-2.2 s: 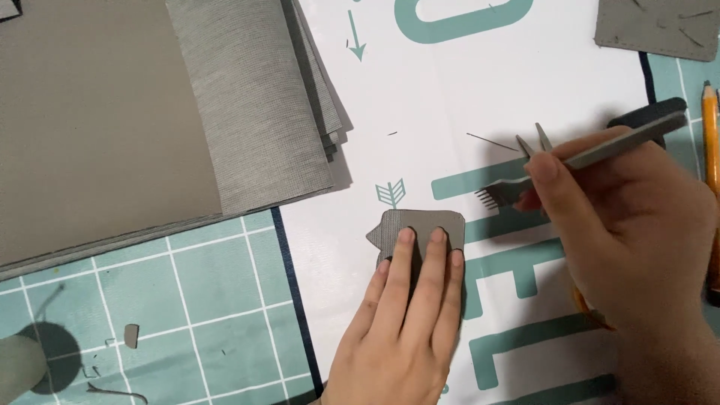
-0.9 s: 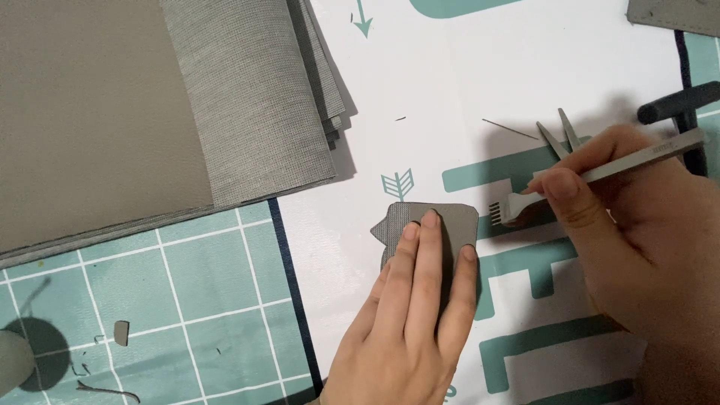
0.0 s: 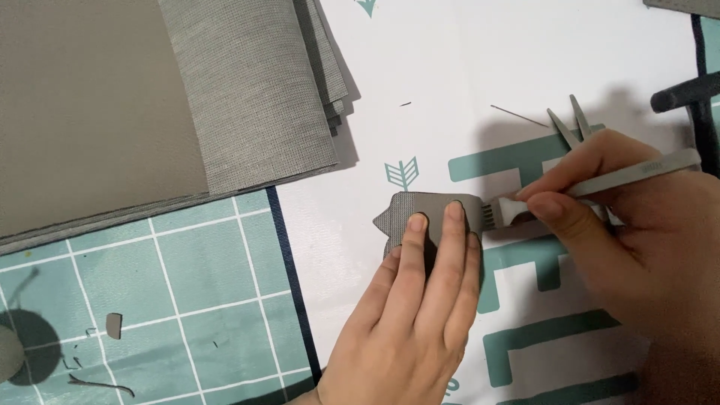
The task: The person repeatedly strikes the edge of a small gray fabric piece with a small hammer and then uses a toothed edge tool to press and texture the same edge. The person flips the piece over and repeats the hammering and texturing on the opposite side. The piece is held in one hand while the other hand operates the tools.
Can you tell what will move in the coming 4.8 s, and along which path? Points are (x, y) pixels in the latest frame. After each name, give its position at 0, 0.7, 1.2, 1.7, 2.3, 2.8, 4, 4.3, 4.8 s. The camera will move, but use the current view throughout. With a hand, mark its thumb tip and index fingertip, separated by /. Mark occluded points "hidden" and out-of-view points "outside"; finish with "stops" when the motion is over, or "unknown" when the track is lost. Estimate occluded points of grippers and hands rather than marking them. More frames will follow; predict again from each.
metal toothed stitching chisel: (591, 187) (589, 191) (587, 191) (582, 206) (562, 232) (540, 221) (551, 245) stops
small stack of gray fabric pieces: (433, 245) (433, 243) (433, 243) (433, 244) (435, 244) (438, 248) (470, 296) stops
left hand: (463, 292)/(474, 234) (461, 292)/(470, 234) (460, 291)/(471, 234) (459, 291)/(471, 233) (468, 292)/(473, 229) (486, 305)/(479, 239) (546, 254)/(560, 239) stops
right hand: (536, 184)/(535, 196) (532, 189)/(527, 197) (538, 188)/(528, 196) (524, 202)/(524, 204) (484, 230)/(512, 221) (483, 232)/(514, 221) (511, 334)/(532, 323) (528, 321)/(531, 315) (521, 324)/(529, 294)

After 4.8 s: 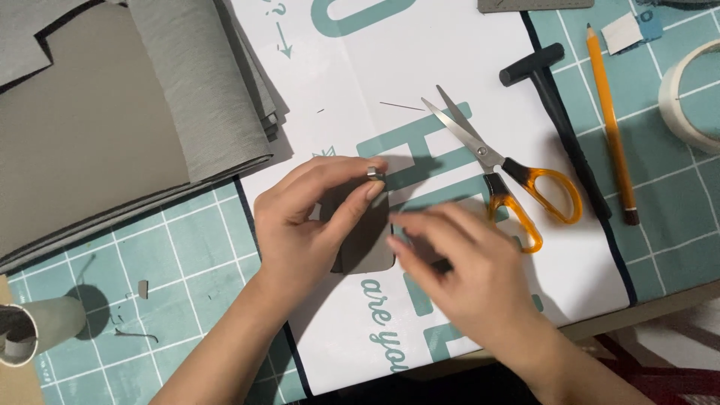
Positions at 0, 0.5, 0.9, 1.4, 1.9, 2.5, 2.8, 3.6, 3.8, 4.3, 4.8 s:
metal toothed stitching chisel: (375, 175) (382, 183) (389, 180) (510, 180) (487, 244) (486, 243) (488, 242) (495, 246) (498, 246) (490, 232) (396, 186)
small stack of gray fabric pieces: (360, 230) (349, 235) (368, 225) (353, 246) (373, 283) (384, 292) (382, 296) (387, 296) (390, 298) (389, 289) (398, 255)
left hand: (377, 186)/(376, 171) (346, 190)/(339, 158) (371, 195)/(333, 175) (353, 218)/(349, 210) (365, 264)/(353, 247) (367, 274)/(365, 249) (368, 277)/(369, 254) (371, 281)/(367, 251) (374, 280)/(369, 254) (363, 270)/(367, 252) (343, 260)/(347, 268)
right hand: (389, 242)/(393, 222) (370, 193)/(372, 187) (370, 191)/(376, 188) (475, 184)/(449, 199) (421, 270)/(432, 272) (428, 273)/(435, 253) (429, 261)/(436, 249) (436, 257)/(442, 258) (439, 256)/(446, 260) (431, 248)/(438, 249) (382, 214)/(393, 222)

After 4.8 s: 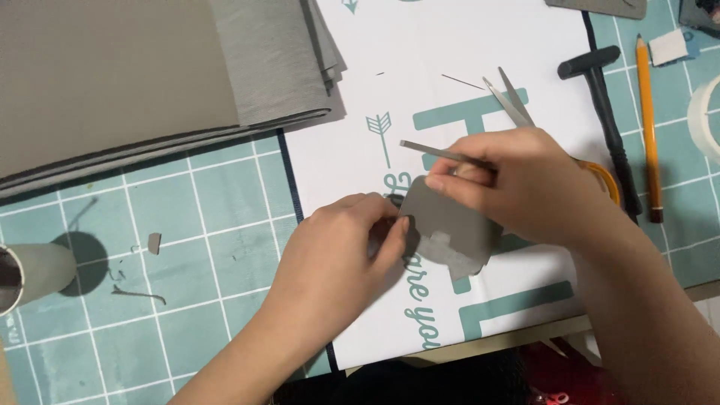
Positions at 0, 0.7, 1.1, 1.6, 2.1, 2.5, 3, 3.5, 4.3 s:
metal toothed stitching chisel: (456, 158) (436, 162) (436, 164) (471, 123) (466, 117) (468, 126) (462, 124) stops
left hand: (401, 225)/(397, 235) (430, 271)/(439, 221) (429, 262)/(438, 218) (430, 252)/(435, 219) (428, 253)/(440, 225) (421, 235)/(434, 221) (427, 235)/(433, 223) (431, 229)/(432, 221) (434, 230)/(433, 220)
right hand: (438, 184)/(446, 194) (424, 180)/(436, 191) (424, 182)/(439, 186) (464, 134)/(460, 145) (455, 119)/(448, 137) (453, 126)/(450, 133) (448, 123)/(448, 136) (443, 123)/(443, 137) (445, 128)/(446, 135)

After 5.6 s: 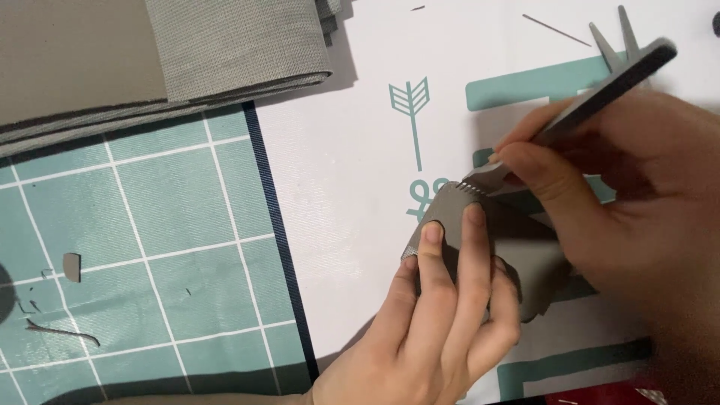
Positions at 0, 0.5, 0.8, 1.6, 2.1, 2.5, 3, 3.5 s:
metal toothed stitching chisel: (559, 126) (556, 165) (531, 182) (570, 260) (567, 229) (550, 221) (573, 229) (564, 227)
small stack of gray fabric pieces: (491, 250) (488, 251) (498, 277) stops
left hand: (489, 286)/(488, 268) (440, 291)/(493, 269) (533, 316)/(542, 203) (577, 282)/(575, 261) (557, 258)/(545, 232) (544, 250)/(543, 223) (557, 270)/(555, 231) (562, 262)/(559, 219)
right hand: (513, 137)/(513, 138) (506, 153)/(515, 162) (527, 193)/(519, 190) outside outside outside outside outside

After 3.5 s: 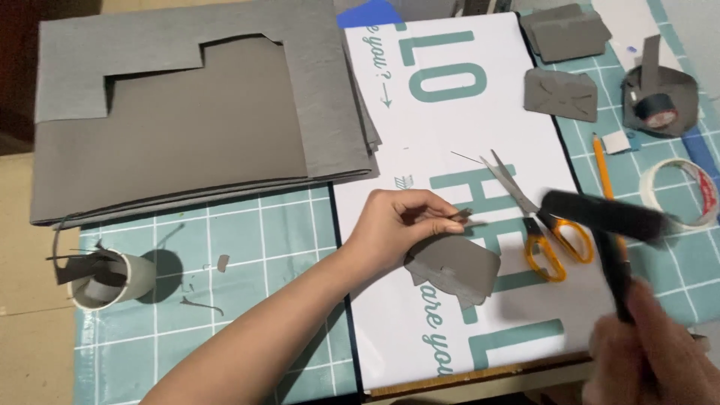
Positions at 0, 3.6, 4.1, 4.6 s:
small black hammer: (613, 264) (641, 277) (544, 254) (510, 250)
right hand: (586, 326)/(561, 284) (614, 289)/(577, 273) (618, 278)/(622, 326) (563, 317)/(553, 275)

